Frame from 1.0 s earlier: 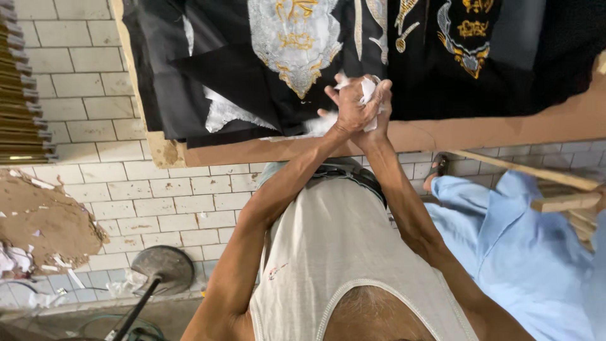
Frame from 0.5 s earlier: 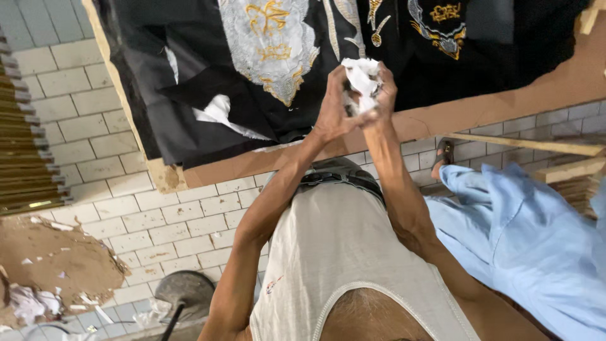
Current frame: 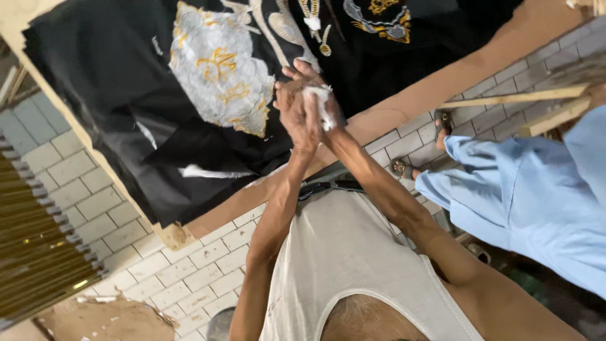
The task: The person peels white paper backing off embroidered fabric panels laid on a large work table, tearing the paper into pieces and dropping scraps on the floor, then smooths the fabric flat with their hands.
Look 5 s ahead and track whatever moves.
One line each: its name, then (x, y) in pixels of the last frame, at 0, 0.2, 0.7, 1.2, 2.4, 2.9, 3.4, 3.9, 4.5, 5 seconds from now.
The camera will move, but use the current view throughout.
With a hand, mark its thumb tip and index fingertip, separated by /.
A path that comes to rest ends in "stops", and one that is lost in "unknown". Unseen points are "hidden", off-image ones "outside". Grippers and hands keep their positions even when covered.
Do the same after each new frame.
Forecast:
black embroidered fabric panel with white backing: (128, 123) (128, 123) (128, 123) (128, 123) (128, 123) (128, 123) (86, 172) (129, 138) (149, 106) (188, 68)
left hand: (313, 96)/(309, 88) (317, 95)/(311, 88) (332, 122)/(326, 85) (336, 104)/(331, 83) (277, 161)/(255, 128) (221, 179)/(190, 174) (169, 123)/(138, 126) (208, 98)/(212, 96) (207, 100)/(189, 90) (256, 145)/(217, 123)
right hand: (313, 82)/(296, 61) (341, 90)/(310, 83) (312, 108)/(310, 110) (446, 103)/(455, 100) (528, 20)/(538, 19) (378, 28)/(372, 18) (210, 150)/(201, 141) (222, 105)/(209, 106) (200, 40)/(198, 10) (294, 10)/outside

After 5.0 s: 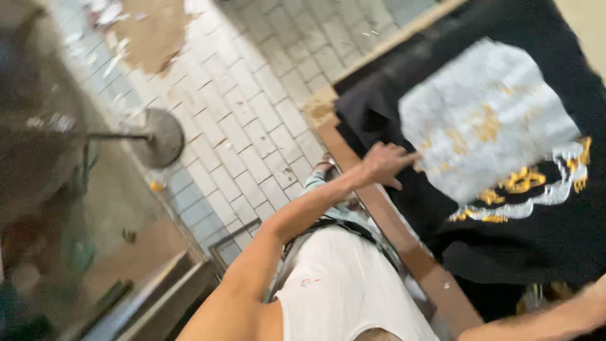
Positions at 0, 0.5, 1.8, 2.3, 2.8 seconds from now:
black embroidered fabric panel with white backing: (492, 137) (450, 141) (433, 158) stops
left hand: (398, 190)/(423, 154) (364, 187)/(395, 166) (370, 156)/(371, 150) (397, 190)/(416, 157) (409, 195)/(437, 163)
right hand: (542, 229)/(567, 232) outside (447, 226)/(463, 223) (425, 184)/(434, 175) (431, 186)/(435, 176)

